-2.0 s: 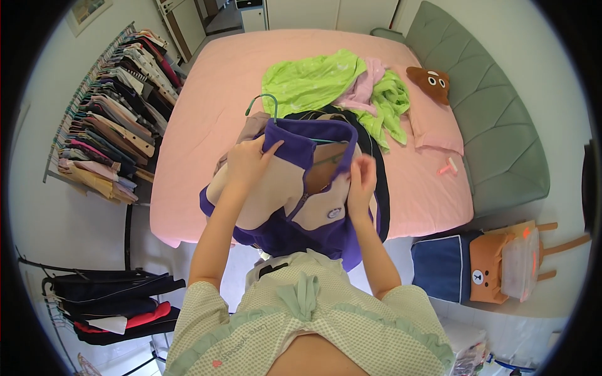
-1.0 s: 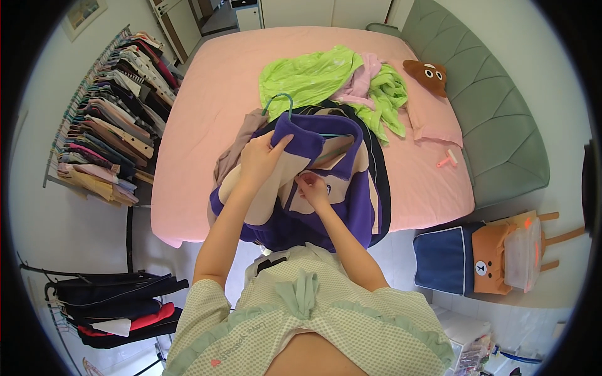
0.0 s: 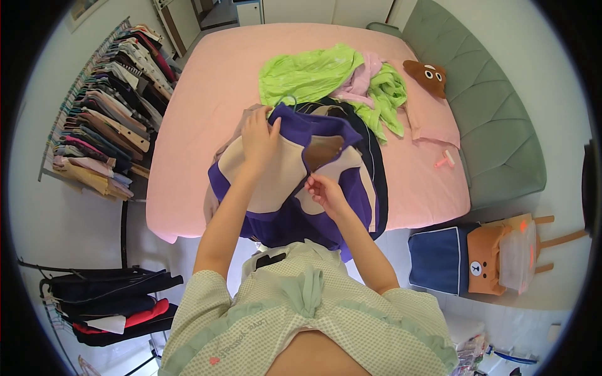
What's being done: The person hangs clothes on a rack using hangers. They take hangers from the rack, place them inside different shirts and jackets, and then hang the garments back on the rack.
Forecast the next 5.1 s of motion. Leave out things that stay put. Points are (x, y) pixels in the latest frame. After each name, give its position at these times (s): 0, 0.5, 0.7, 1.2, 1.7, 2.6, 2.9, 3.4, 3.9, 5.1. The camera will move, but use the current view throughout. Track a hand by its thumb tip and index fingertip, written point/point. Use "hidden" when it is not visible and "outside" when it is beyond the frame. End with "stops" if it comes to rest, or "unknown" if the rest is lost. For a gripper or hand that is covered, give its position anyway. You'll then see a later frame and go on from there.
purple and cream jacket: (292, 180) (292, 196) (291, 197) (287, 192) (290, 205) (281, 202) (287, 207) (294, 213) (287, 245) outside
teal hanger: (293, 105) (263, 135) (263, 135) (263, 135) (263, 135) (263, 147) (288, 160) (296, 169) (259, 251) outside
left hand: (284, 122)/(275, 119) (303, 202)/(298, 202) (307, 201)/(303, 201) (301, 192)/(294, 194) (316, 229)/(309, 233) (268, 202)/(269, 187) (273, 205)/(277, 197) (253, 214)/(253, 204) (231, 243)/(221, 231) outside
right hand: (315, 174)/(312, 183) (302, 191)/(301, 199) (309, 185)/(309, 190) (302, 185)/(301, 193) (313, 177)/(311, 181) (303, 186)/(307, 197) (294, 149)/(293, 139) (303, 141)/(306, 149) (239, 181)/(253, 191) (168, 346)/(165, 338)

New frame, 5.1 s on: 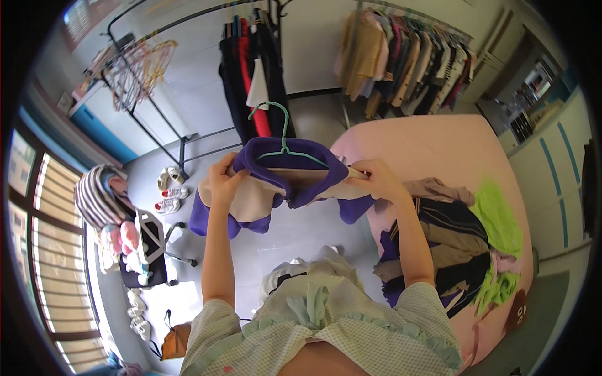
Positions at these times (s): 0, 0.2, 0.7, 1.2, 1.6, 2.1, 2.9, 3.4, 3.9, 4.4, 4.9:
purple and cream jacket: (284, 190) (264, 192) (250, 184) (231, 159) (218, 136) (205, 107) (205, 73) (222, 62) (226, 61) (227, 72) (227, 72)
teal hanger: (284, 149) (247, 152) (213, 123) (201, 109) (187, 90) (179, 63) (189, 29) (221, 19) stops
left hand: (247, 171)/(244, 160) (222, 181)/(217, 165) (200, 156)/(196, 147) (194, 138)/(190, 128) (185, 115)/(179, 102) (185, 102)/(179, 96) (200, 56)/(200, 54) (223, 46)/(221, 44) (231, 52)/(225, 51) (199, 61)/(190, 52) (148, 83)/(147, 76)
right hand: (351, 182)/(355, 178) (319, 177)/(320, 170) (274, 153)/(272, 150) (242, 143)/(240, 142) (215, 126)/(217, 125) (188, 99)/(190, 97) (195, 65)/(195, 60) (219, 54)/(223, 52) (227, 58)/(230, 47) (201, 65)/(196, 53) (158, 88)/(152, 79)

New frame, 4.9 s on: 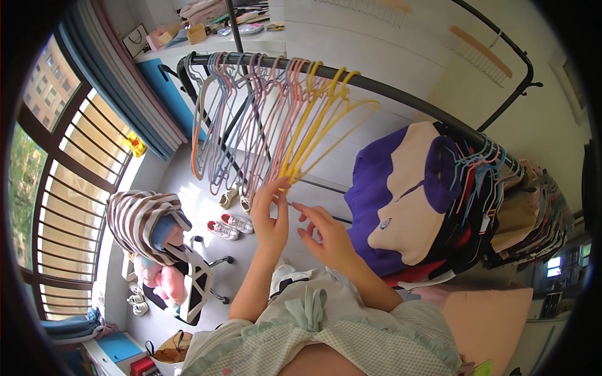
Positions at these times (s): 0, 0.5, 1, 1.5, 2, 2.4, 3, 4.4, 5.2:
pink hanger: hidden (284, 130) (291, 128) (283, 122) (282, 187) (327, 266) (386, 362) outside outside
left hand: (282, 195)/(285, 179) (254, 189)/(258, 170) (258, 186)/(265, 170) (255, 187)/(262, 170) (283, 177)/(283, 147) (336, 208)/(340, 204) (372, 325)/(377, 320) outside outside
right hand: (303, 232)/(297, 204) (260, 198)/(270, 168) (267, 185)/(275, 170) (263, 190)/(270, 174) (280, 266)/(283, 255) (332, 347)/(327, 333) outside outside outside

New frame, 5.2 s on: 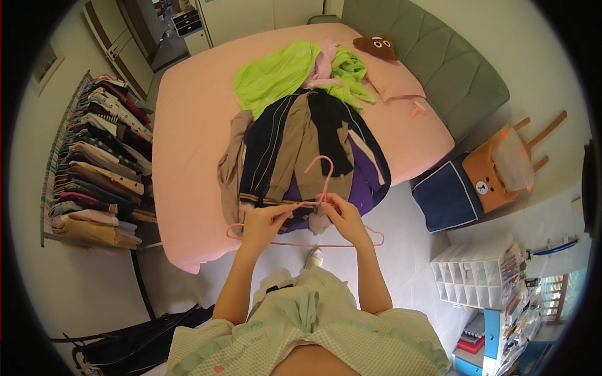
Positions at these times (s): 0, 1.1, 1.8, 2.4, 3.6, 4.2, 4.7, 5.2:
pink hanger: (315, 216) (316, 160) (326, 156) (340, 121) (283, 149) (336, 157) (391, 150) (401, 169)
brown long-sleeved top: (306, 150) (306, 150) (302, 144) (312, 132) (196, 123) (284, 164) (327, 148) (354, 162)
black garment: (330, 127) (330, 127) (330, 127) (330, 127) (260, 150) hidden hidden (296, 152)
left hand: (286, 212)/(290, 203) (291, 152)/(294, 150) (296, 146)/(281, 141) (305, 128)/(304, 124) (171, 121)/(155, 112) (323, 176)/(329, 161) (286, 150)/(279, 131) (326, 147)/(313, 137)
right hand: (324, 204)/(320, 198) (319, 148)/(319, 146) (321, 143)/(329, 145) (354, 115)/(355, 110) (294, 123)/(287, 120) (322, 146)/(321, 150) (377, 130)/(373, 129) (403, 155)/(401, 154)

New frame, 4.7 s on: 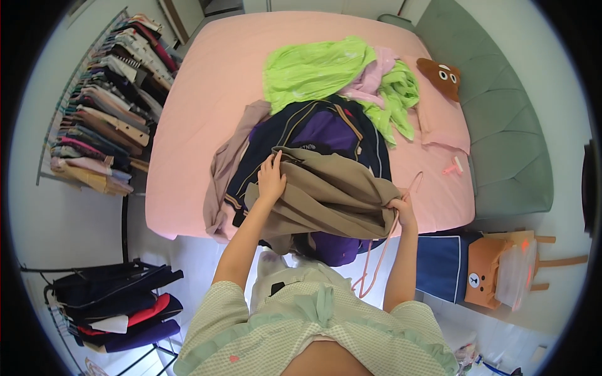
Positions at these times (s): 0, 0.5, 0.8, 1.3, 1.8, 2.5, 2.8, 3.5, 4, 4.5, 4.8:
pink hanger: (390, 235) (397, 244) (375, 235) (353, 221) (315, 203) (245, 247) (242, 281) (267, 306) (281, 312) (261, 310) (231, 340)
brown long-sleeved top: (325, 196) (356, 209) (350, 210) (322, 192) (241, 217) (172, 275) (182, 281) (212, 309) (224, 341) outside outside
left hand: (281, 176)/(280, 152) (330, 183)/(321, 164) (330, 184)/(328, 175) (278, 138)/(277, 140) (140, 184)/(143, 178) (122, 253)/(126, 261) (145, 267)/(148, 271) (171, 300)/(174, 303) (178, 331)/(182, 328) (166, 360)/(170, 358) (159, 363)/(163, 360)
right hand: (388, 204)/(384, 200) (408, 230)/(407, 226) (389, 227)/(389, 223) (360, 215)/(363, 215) (328, 197)/(329, 194) (262, 237)/(268, 240) (253, 267)/(259, 269) (277, 294)/(285, 294) (291, 299)/(298, 300) (280, 305)/(287, 320) (248, 339)/(254, 353)

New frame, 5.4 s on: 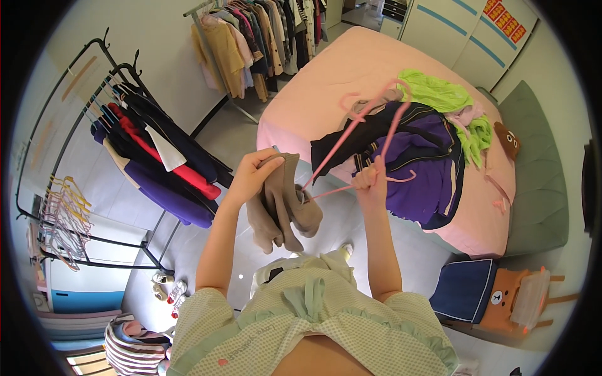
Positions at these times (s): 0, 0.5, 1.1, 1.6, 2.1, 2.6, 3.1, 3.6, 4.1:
pink hanger: (365, 155) (374, 152) (374, 155) (336, 175) (341, 180) (346, 188) (331, 168) (325, 144) (304, 140)
brown long-sleeved top: (282, 202) (293, 199) (288, 190) (292, 193) (300, 202) (315, 214) (309, 203) (314, 188) (319, 174)
left hand: (280, 161)/(281, 165) (287, 163)/(288, 166) (277, 154)/(279, 158) (258, 139)/(268, 143) (248, 147)/(258, 151) (276, 170)/(275, 163) (282, 180)/(282, 173) (269, 171)/(266, 166) (271, 164)/(269, 158)
right hand: (384, 157)/(376, 182) (394, 152)/(393, 177) (392, 155)/(389, 180) (355, 177)/(356, 199) (363, 181)/(367, 206) (360, 183)/(352, 189) (343, 160)/(343, 162) (342, 132)/(343, 134) (343, 135)/(340, 137)

